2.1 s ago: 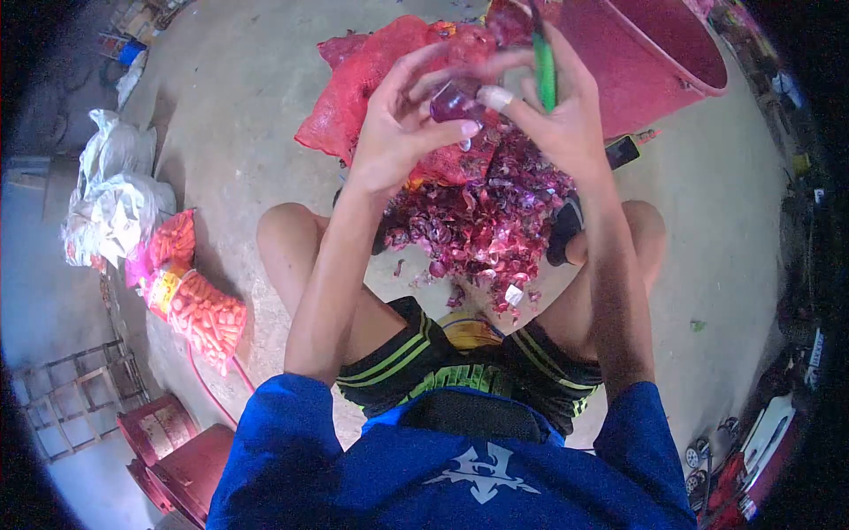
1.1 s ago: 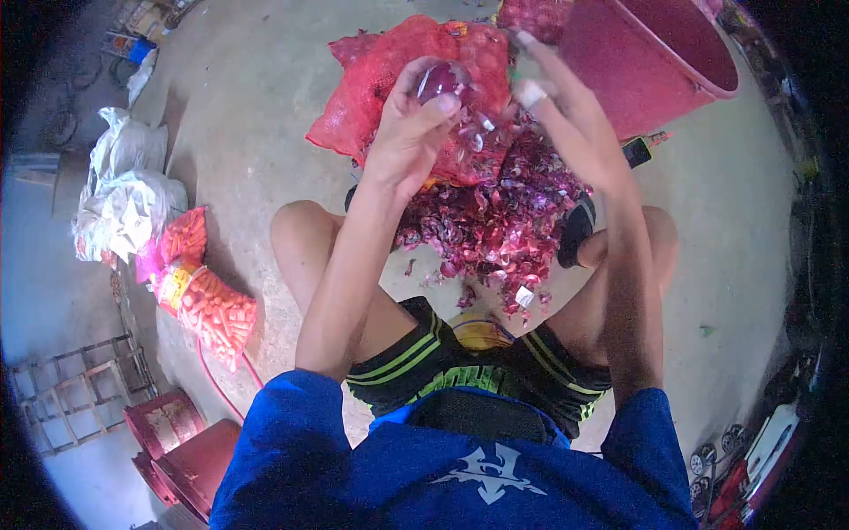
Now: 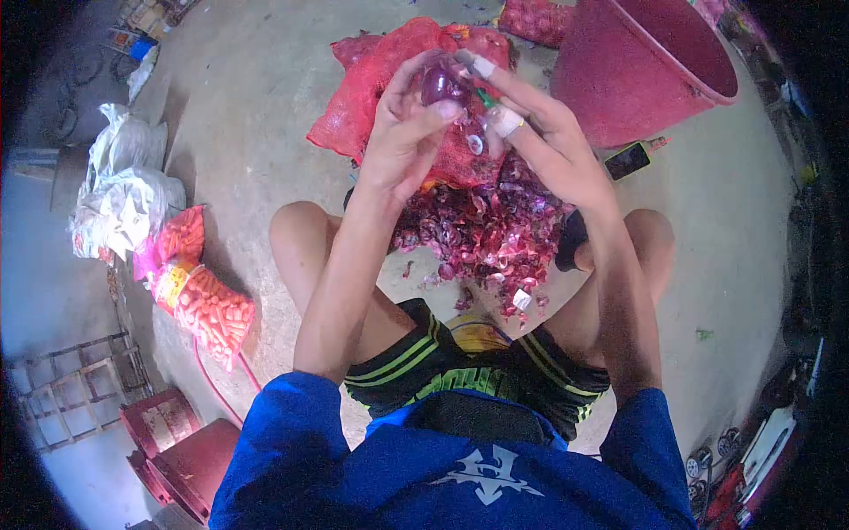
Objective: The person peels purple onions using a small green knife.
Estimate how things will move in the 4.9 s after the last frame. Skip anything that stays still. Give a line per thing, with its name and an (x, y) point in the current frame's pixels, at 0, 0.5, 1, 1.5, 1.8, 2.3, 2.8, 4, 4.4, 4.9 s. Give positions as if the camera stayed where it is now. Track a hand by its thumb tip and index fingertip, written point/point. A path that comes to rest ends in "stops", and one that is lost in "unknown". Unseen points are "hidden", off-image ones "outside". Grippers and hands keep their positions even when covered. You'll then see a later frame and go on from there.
small green knife: (483, 97) (509, 75) (498, 99) (495, 98) (497, 89) (496, 104) (506, 89) (498, 110) (495, 90) (514, 74)
small dark purple onion: (446, 83) (451, 77) (439, 69) (456, 79) (460, 87) (453, 84) (465, 92) (446, 84) (449, 83) (442, 76)
left hand: (451, 105)/(437, 52) (444, 94)/(442, 48) (429, 84)/(431, 52) (432, 79)/(451, 64) (434, 83)/(458, 72) (430, 82)/(450, 69) (448, 93)/(462, 67) (476, 111)/(428, 54) (470, 108)/(433, 51) (442, 105)/(426, 47)
right hand: (496, 121)/(474, 69) (519, 91)/(505, 43) (499, 113)/(497, 50) (511, 111)/(497, 46) (512, 107)/(489, 55) (515, 117)/(495, 58) (516, 110)/(496, 61) (512, 122)/(489, 63) (510, 110)/(482, 67) (531, 87)/(519, 52)

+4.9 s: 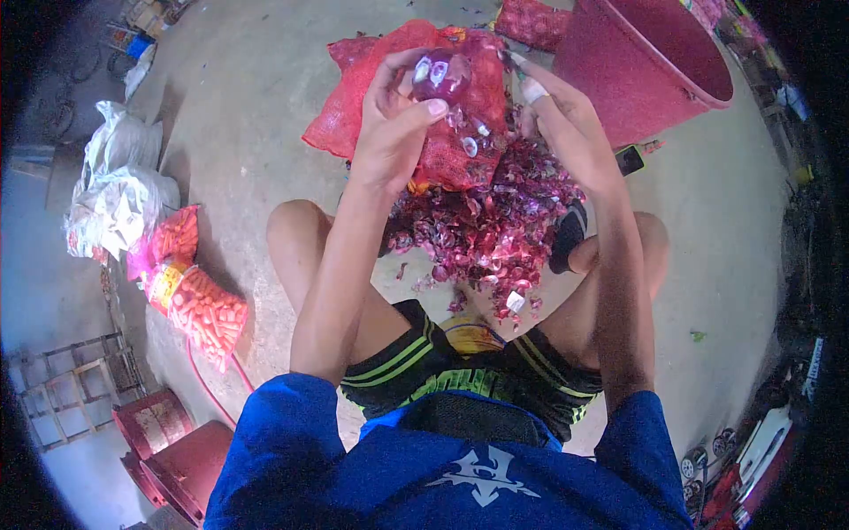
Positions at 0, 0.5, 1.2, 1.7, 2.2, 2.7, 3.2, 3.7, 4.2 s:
small green knife: (511, 77) (549, 77) (602, 74) (561, 91) (547, 150) (586, 163) (570, 140) (575, 142) (548, 135)
small dark purple onion: (440, 78) (458, 96) (468, 97) (437, 79) (682, 33) hidden hidden hidden hidden
left hand: (441, 106)/(425, 49) (432, 113)/(455, 62) (466, 118)/(462, 66) (398, 64)/(448, 73) (680, 35)/(673, 10) (408, 98)/(403, 90) (416, 88)/(410, 88) (402, 102)/(403, 91) (377, 82)/(381, 57)
right hand: (527, 89)/(516, 56) (514, 93)/(522, 40) (587, 94)/(585, 58) (538, 113)/(552, 67) (546, 171)/(548, 141) (577, 180)/(579, 145) (569, 161)/(562, 119) (575, 160)/(566, 117) (546, 149)/(540, 117)

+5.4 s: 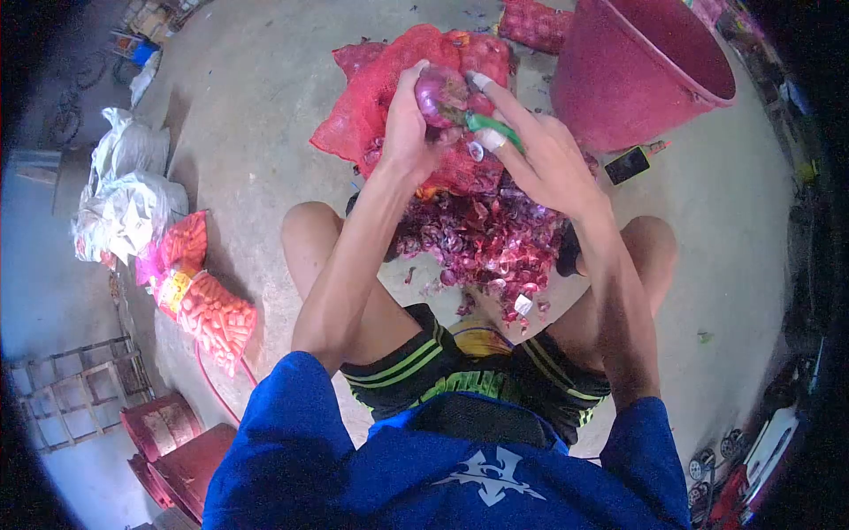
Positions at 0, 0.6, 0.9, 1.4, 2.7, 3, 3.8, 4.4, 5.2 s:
small green knife: (480, 125) (489, 129) (493, 124) (498, 105) (501, 112) (509, 101) (516, 104) (520, 110) (506, 104)
large purple onion: (440, 95) (443, 113) (447, 111) (455, 82) (458, 109) (491, 140) (456, 85) (461, 78) (431, 81)
left hand: (413, 60)/(449, 79) (430, 75)/(452, 107) (433, 72)/(463, 95) (476, 113)/(443, 56) (456, 115)/(451, 88) (474, 138)/(469, 97) (464, 112)/(437, 53) (469, 108)/(441, 52) (456, 114)/(424, 51)
right hand: (492, 137)/(485, 74) (498, 139)/(484, 81) (504, 136)/(479, 90) (512, 123)/(494, 66) (515, 131)/(490, 81) (521, 122)/(498, 73) (533, 119)/(520, 67) (527, 130)/(521, 67) (517, 118)/(506, 76)

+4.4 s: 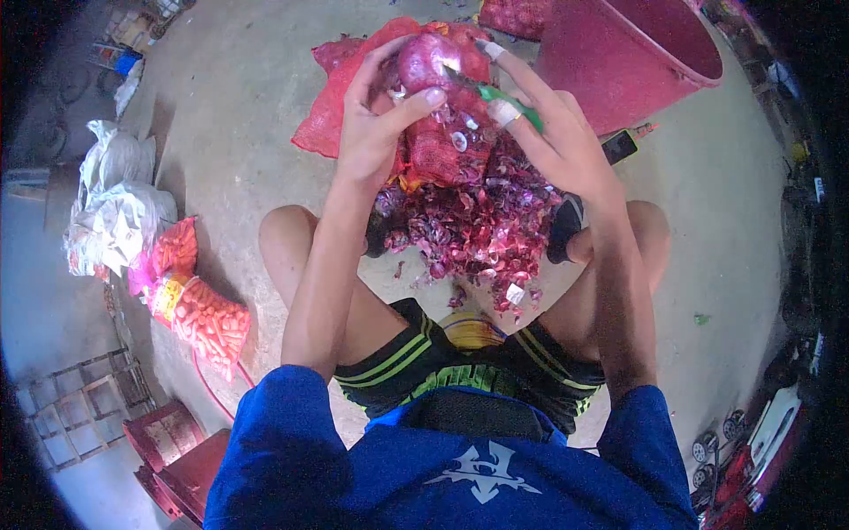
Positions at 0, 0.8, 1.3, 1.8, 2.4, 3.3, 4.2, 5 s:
small green knife: (494, 95) (480, 90) (466, 101) (461, 108) (481, 96) (466, 99) (480, 80) (474, 77)
large purple onion: (431, 66) (401, 72) (396, 73) (408, 81) (383, 77) (416, 90) (402, 81) (420, 84)
left hand: (440, 96)/(411, 42) (428, 104)/(393, 42) (427, 102)/(388, 45) (433, 109)/(399, 53) (414, 90)/(371, 56) (454, 105)/(394, 69) (443, 101)/(382, 58) (459, 107)/(403, 64)
right hand: (502, 115)/(493, 51) (491, 103)/(479, 61) (490, 116)/(468, 57) (485, 121)/(466, 65) (495, 116)/(478, 64) (484, 108)/(461, 61) (495, 98)/(482, 55) (485, 102)/(462, 55)

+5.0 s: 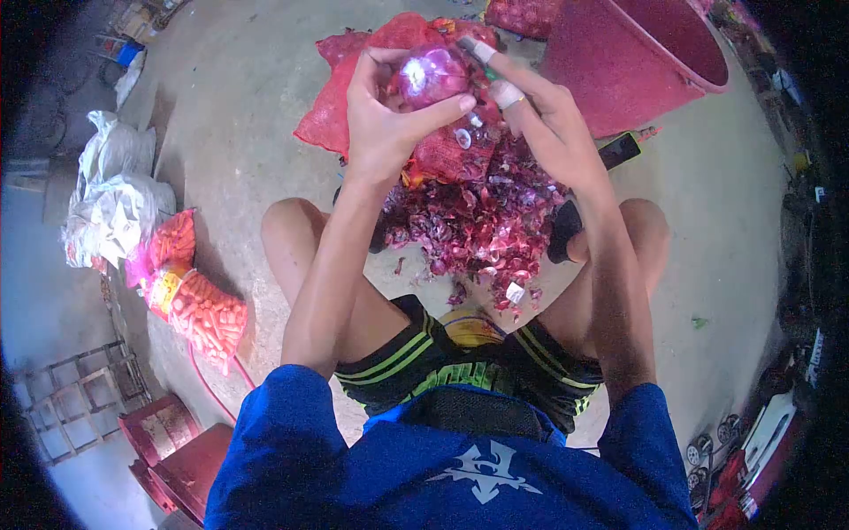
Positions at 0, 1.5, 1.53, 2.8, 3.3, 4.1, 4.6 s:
small green knife: (488, 74) (560, 64) (564, 63) (479, 107) (467, 89) stops
large purple onion: (432, 78) (470, 83) (470, 81) (425, 74) stops
left hand: (472, 103)/(415, 57) (477, 114)/(457, 47) (478, 113)/(457, 47) (452, 104)/(422, 42) (447, 92)/(412, 45) (457, 98)/(415, 37) (453, 94)/(409, 48)
right hand: (498, 99)/(476, 52) (508, 75)/(527, 32) (509, 74)/(532, 34) (505, 130)/(479, 63) (489, 107)/(462, 66) (491, 113)/(470, 54) (485, 111)/(467, 55)

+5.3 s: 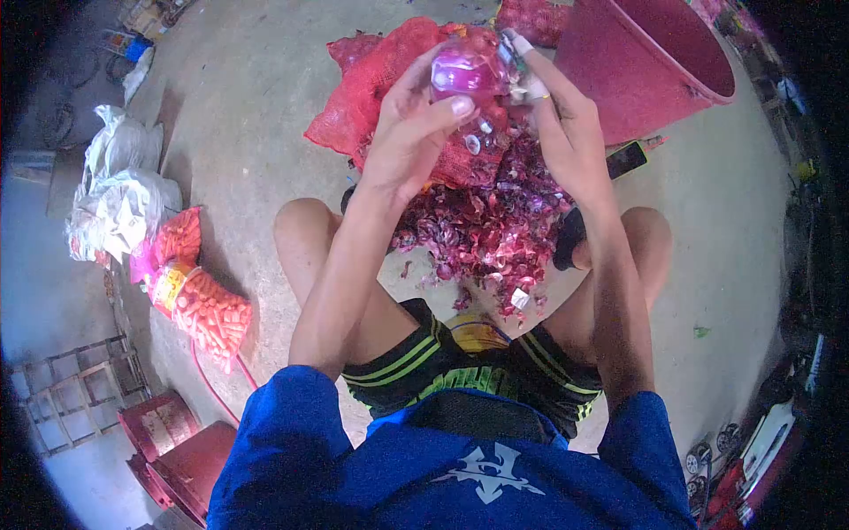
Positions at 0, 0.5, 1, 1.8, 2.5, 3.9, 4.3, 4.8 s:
small green knife: (516, 77) (545, 75) (519, 120) (509, 125) (508, 101) (527, 88) (542, 66) (504, 106)
large purple onion: (463, 77) (470, 88) (470, 96) (463, 99) (460, 95) (461, 92) (466, 94) (458, 85)
left hand: (472, 103)/(456, 46) (477, 108)/(458, 54) (480, 114)/(465, 72) (471, 116)/(456, 70) (474, 111)/(451, 64) (471, 128)/(449, 58) (479, 124)/(455, 57) (458, 103)/(441, 55)
right hand: (530, 85)/(519, 44) (558, 87)/(551, 45) (527, 134)/(505, 78) (517, 139)/(501, 71) (518, 117)/(493, 66) (538, 101)/(515, 65) (554, 83)/(536, 49) (517, 128)/(496, 70)

